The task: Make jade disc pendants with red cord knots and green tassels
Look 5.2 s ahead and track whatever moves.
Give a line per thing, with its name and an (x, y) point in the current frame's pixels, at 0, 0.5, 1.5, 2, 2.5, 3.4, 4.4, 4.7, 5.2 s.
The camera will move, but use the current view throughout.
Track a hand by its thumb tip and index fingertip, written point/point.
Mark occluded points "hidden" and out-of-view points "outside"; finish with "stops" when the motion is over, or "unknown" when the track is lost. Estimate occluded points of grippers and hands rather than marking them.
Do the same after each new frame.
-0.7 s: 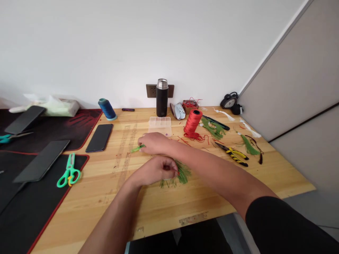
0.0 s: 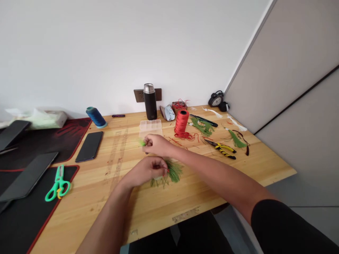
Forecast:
jade disc pendant with red cord and green tassel: (170, 171) (166, 167) (162, 167) stops
green lighter: (143, 143) (171, 141) (163, 155) (168, 154) (165, 157) (170, 153) (166, 154) stops
left hand: (167, 173)/(167, 173) (160, 154)/(157, 157) (157, 148)/(154, 150) (159, 149)/(155, 151) (159, 148)/(155, 151) (159, 148)/(156, 150) (162, 149)/(159, 152) stops
right hand: (143, 149)/(146, 146) (167, 141)/(166, 142) (165, 158)/(159, 153) (168, 150)/(165, 153) (167, 159)/(160, 156) (163, 152)/(167, 161) (158, 154)/(166, 162) stops

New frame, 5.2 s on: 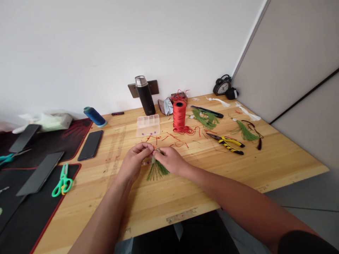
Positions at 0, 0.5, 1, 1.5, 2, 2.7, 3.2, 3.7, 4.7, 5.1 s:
green lighter: (160, 152) (160, 152) (160, 152) (161, 152) (161, 152) (160, 151) (159, 150) (162, 146) (164, 144) (166, 145)
right hand: (152, 153)/(159, 161) (153, 153)/(155, 162) (153, 153)/(157, 162) (153, 153)/(158, 161) (153, 154)/(158, 162) (152, 153)/(158, 162) (152, 153)/(159, 156) (154, 148)/(163, 153) (155, 146)/(163, 151) (157, 148)/(159, 150)

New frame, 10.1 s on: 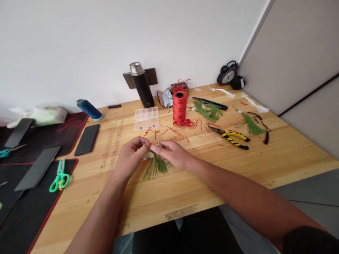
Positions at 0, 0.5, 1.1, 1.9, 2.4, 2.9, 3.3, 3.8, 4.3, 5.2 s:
right hand: (149, 147)/(160, 155) (150, 149)/(161, 158) (152, 151)/(161, 158) (151, 151)/(162, 158) (152, 152)/(162, 158) (152, 151)/(162, 157) (152, 152)/(161, 158) (152, 150)/(160, 158) (150, 149)/(159, 153) (153, 143)/(162, 147)

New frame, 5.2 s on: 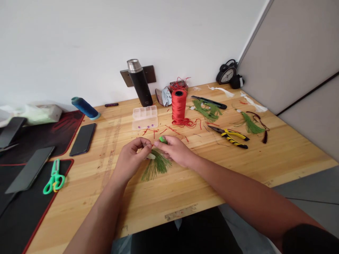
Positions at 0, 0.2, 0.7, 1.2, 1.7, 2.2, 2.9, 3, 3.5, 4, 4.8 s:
green lighter: (163, 140) (163, 139) (162, 141) (162, 141) (165, 136) (139, 132) (126, 152) stops
left hand: (153, 145)/(151, 148) (153, 145)/(150, 148) (154, 146)/(151, 149) (154, 145)/(151, 148) (153, 147)/(151, 150) (156, 156)/(155, 159) (147, 150)/(149, 147) (150, 151)/(151, 152) (144, 141)/(143, 143) (140, 140)/(142, 142) (143, 144)/(149, 140)
right hand: (152, 143)/(162, 147) (152, 142)/(162, 146) (151, 143)/(160, 147) (150, 143)/(160, 147) (153, 137)/(161, 143) (125, 138)/(133, 142) (117, 138)/(120, 141) (125, 135)/(129, 139) (147, 148)/(151, 146) (143, 150)/(149, 152) (154, 149)/(159, 152)

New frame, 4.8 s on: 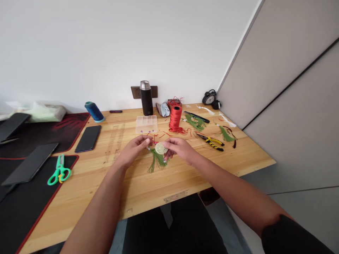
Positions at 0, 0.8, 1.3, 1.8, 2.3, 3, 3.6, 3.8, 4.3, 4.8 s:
jade disc pendant with red cord and green tassel: (158, 153) (161, 148) (162, 146) (165, 147) (166, 150) (179, 154) (164, 142) (160, 139) (148, 122) (155, 120)
left hand: (151, 140)/(153, 140) (150, 139)/(145, 142) (162, 154)/(158, 159) (156, 146)/(153, 151) (168, 137)/(161, 144) (171, 130)/(163, 134) (167, 103)/(161, 111) (160, 97)/(154, 105) (145, 122)/(154, 123) (158, 114)/(158, 117)
right hand: (160, 143)/(162, 148) (164, 134)/(164, 140) (165, 129)/(165, 136) (168, 133)/(168, 137) (164, 144)/(162, 152) (179, 140)/(177, 139) (153, 124)/(154, 133) (147, 119)/(151, 129) (140, 96)/(137, 105) (149, 89)/(147, 99)

